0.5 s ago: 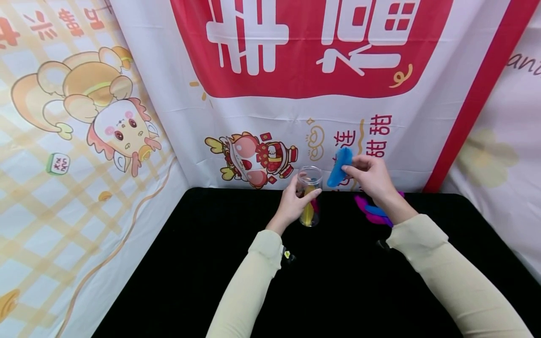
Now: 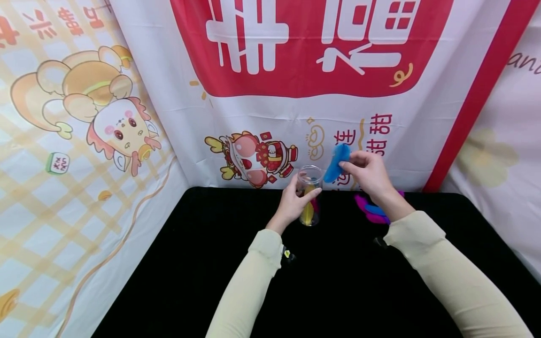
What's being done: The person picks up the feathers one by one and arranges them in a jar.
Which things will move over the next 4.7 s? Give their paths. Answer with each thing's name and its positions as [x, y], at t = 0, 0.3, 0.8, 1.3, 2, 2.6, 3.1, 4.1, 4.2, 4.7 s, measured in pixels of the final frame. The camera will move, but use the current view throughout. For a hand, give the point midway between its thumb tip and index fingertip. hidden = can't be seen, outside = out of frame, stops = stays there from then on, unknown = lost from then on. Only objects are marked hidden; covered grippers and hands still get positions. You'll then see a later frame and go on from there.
blue feather: [337, 163] [336, 161] [329, 158] [323, 159] [317, 162] [315, 165] [310, 173] [311, 190] stops
right hand: [335, 162] [334, 160] [327, 156] [322, 157] [316, 160] [313, 163] [312, 166] [315, 165] [316, 166] [323, 169]

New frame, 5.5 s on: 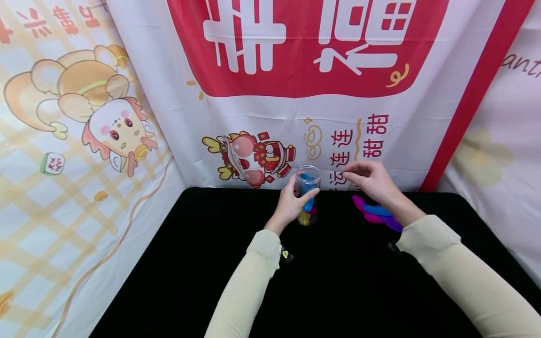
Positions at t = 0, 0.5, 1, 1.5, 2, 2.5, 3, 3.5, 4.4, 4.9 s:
right hand: [339, 173] [354, 178] [365, 186] [376, 195] [381, 203] [386, 205] [389, 204] [391, 202] [392, 203] [387, 201]

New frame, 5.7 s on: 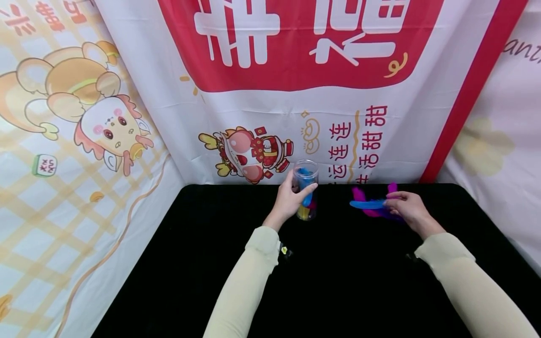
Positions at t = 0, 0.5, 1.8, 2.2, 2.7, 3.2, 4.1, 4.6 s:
blue feather: [369, 204] [368, 204] [364, 196] [364, 193] [362, 189] [360, 185] [358, 182] [356, 179]
right hand: [380, 199] [372, 198] [367, 189] [367, 185] [365, 179] [362, 175] [358, 171] [356, 168]

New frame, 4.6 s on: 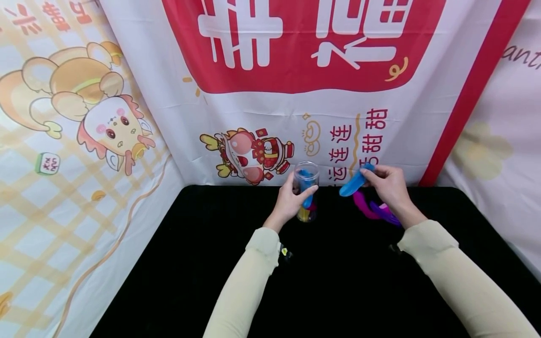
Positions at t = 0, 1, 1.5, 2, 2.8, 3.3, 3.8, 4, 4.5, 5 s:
blue feather: [357, 181] [347, 171] [340, 167] [335, 162] [319, 159] [315, 163] [311, 170] stops
right hand: [356, 170] [346, 160] [340, 156] [333, 150] [321, 146] [315, 153] [305, 161] [304, 159] [306, 159] [308, 152]

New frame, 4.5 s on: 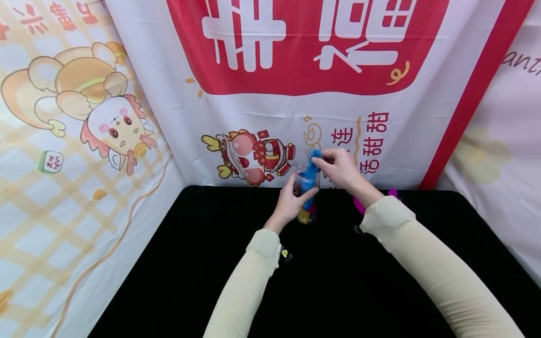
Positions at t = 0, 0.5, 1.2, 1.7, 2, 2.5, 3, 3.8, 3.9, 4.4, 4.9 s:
blue feather: [312, 170] [313, 168] [312, 170] [308, 187] stops
right hand: [308, 160] [309, 154] [309, 156] [304, 163] [305, 163] [316, 166] [329, 172] [354, 181] [356, 182] [368, 188] [380, 190]

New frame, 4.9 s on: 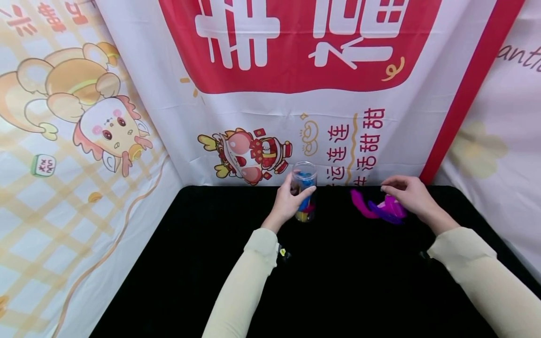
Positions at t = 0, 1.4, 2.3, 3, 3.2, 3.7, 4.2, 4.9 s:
magenta feather: [392, 204] [392, 204] [388, 198] [385, 199] [387, 198] [394, 193] [394, 191] [388, 188]
right hand: [377, 186] [395, 202] [388, 201] [386, 200] [388, 198] [392, 197] [391, 194] [385, 189]

